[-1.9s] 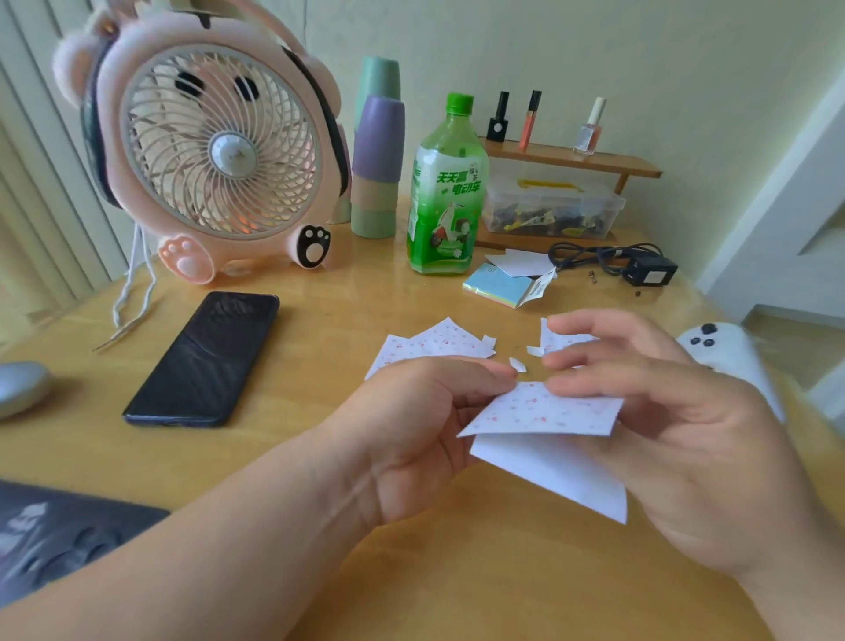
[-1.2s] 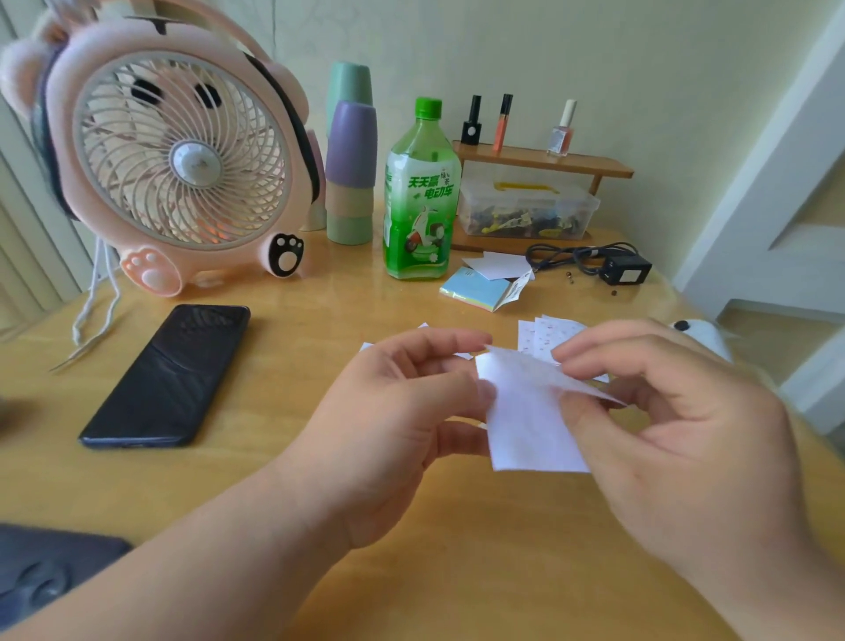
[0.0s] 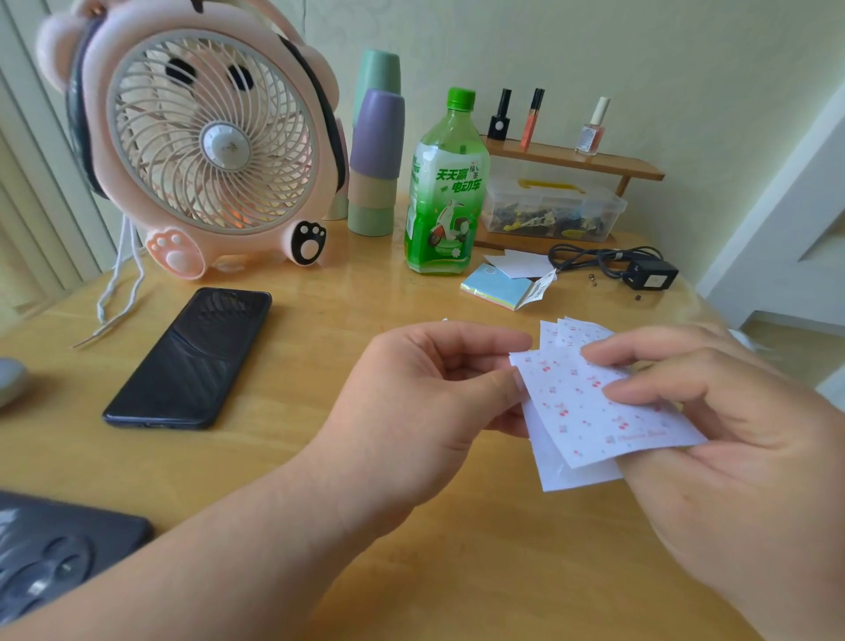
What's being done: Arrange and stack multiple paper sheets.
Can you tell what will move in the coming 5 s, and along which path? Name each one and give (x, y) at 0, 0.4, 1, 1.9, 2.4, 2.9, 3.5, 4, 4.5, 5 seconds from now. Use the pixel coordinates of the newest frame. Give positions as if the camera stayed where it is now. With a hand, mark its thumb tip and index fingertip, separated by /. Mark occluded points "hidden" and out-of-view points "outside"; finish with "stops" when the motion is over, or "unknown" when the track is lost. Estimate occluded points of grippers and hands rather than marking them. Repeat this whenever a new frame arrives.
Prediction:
floral patterned paper square: (597, 404) (604, 403) (616, 402) (600, 387) (610, 407) (604, 419) (583, 441) (566, 435) (555, 411) (558, 429)
paper square with white back: (565, 456) (567, 456) (583, 457) hidden hidden hidden hidden hidden hidden hidden
left hand: (530, 372)/(531, 355) (536, 373)/(545, 351) (548, 392)/(552, 369) (518, 379)/(520, 424) (559, 413)/(535, 462) (546, 394)/(553, 439) (568, 400)/(555, 440) (556, 379)/(547, 409) (533, 359)/(544, 388) (548, 442)/(546, 412)

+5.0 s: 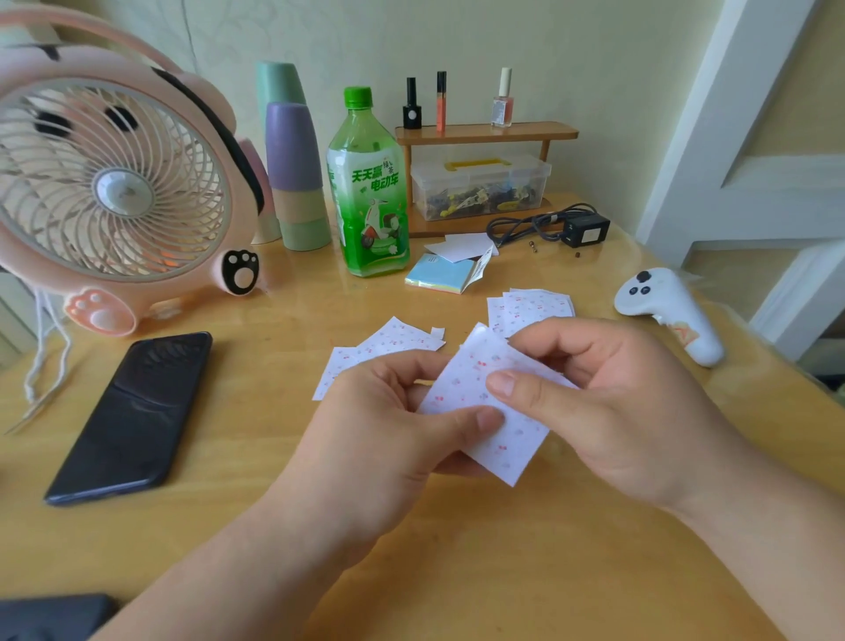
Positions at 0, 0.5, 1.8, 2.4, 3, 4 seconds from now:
floral patterned paper square: (495, 403) (476, 384) (445, 371) (440, 381) (434, 380) (447, 362)
left hand: (490, 418)/(485, 388) (477, 379)/(465, 359) (441, 359)/(428, 375) (441, 362)/(421, 380) (440, 360)/(419, 382) (432, 344)/(421, 366)
right hand: (495, 379)/(490, 375) (527, 457)/(500, 425) (490, 443)/(456, 424) (472, 420)/(451, 425) (460, 454)/(445, 405) (459, 401)/(455, 411)

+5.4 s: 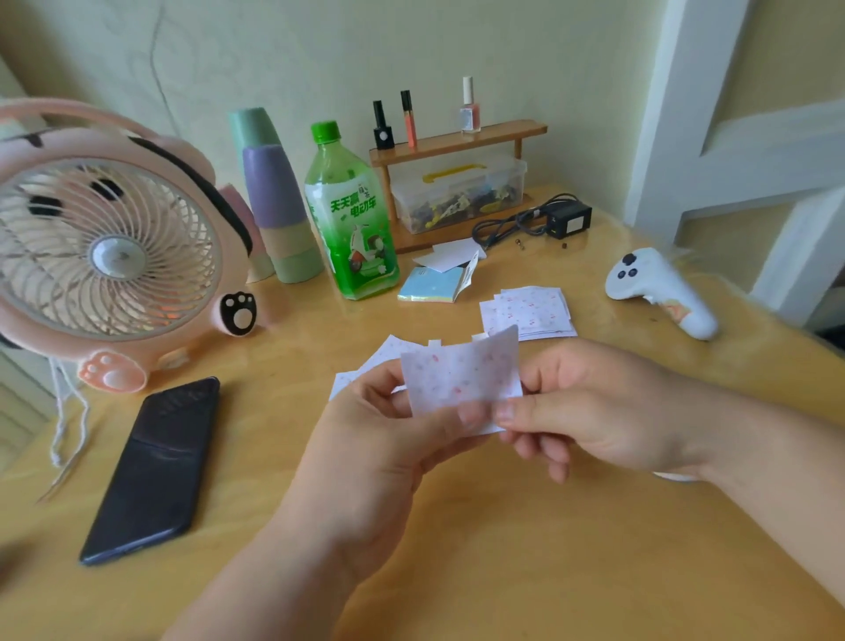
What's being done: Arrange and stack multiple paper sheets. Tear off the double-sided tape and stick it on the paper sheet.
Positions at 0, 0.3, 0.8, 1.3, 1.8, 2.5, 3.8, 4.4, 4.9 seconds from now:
floral patterned paper square: (462, 382) (461, 436) (496, 448) (479, 428) (471, 353) (470, 406) (512, 355) (545, 319) (530, 318)
left hand: (486, 415)/(473, 375) (498, 420)/(488, 424) (469, 381)/(489, 428) (468, 377)/(471, 418) (442, 360)/(448, 367) (455, 395)/(448, 406) (373, 338)/(389, 387) (378, 358)/(384, 377) (417, 394)/(413, 413)
right hand: (473, 415)/(507, 443) (498, 465)/(527, 483) (481, 385)/(477, 413) (484, 352)/(541, 403) (517, 351)/(495, 364) (488, 401)/(510, 358) (542, 328)/(571, 332) (565, 332)/(580, 323) (572, 325)/(560, 312)

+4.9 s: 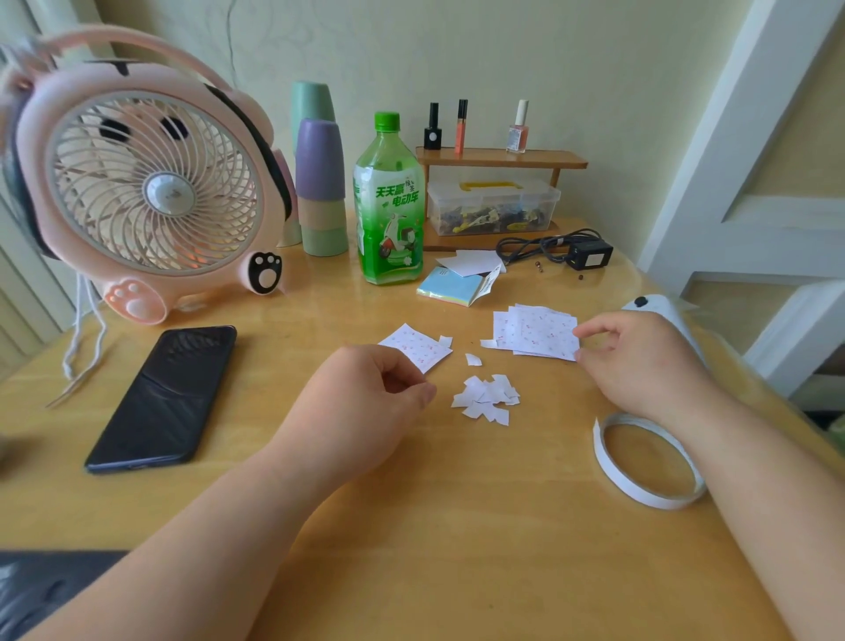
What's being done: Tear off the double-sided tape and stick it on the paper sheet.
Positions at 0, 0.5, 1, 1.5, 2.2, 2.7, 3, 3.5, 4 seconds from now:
white double-sided tape roll: (650, 461) (620, 468) (465, 374) (460, 382) (460, 382) (448, 349) (466, 343) (541, 267) (534, 285)
left hand: (429, 380)/(422, 397) (456, 391)/(447, 412) (483, 387)/(483, 392) (445, 341)/(471, 378) (461, 342)/(453, 371) (492, 385)/(444, 300) (491, 367)/(444, 310) (450, 344)/(456, 339) (462, 348)/(439, 380)
right hand: (578, 349)/(569, 335) (571, 453)/(537, 392) (476, 409)/(467, 325) (469, 420)/(475, 363) (466, 408)/(482, 435) (486, 385)/(475, 381) (505, 380)/(504, 367) (532, 279)/(565, 292) (536, 288)/(557, 292)

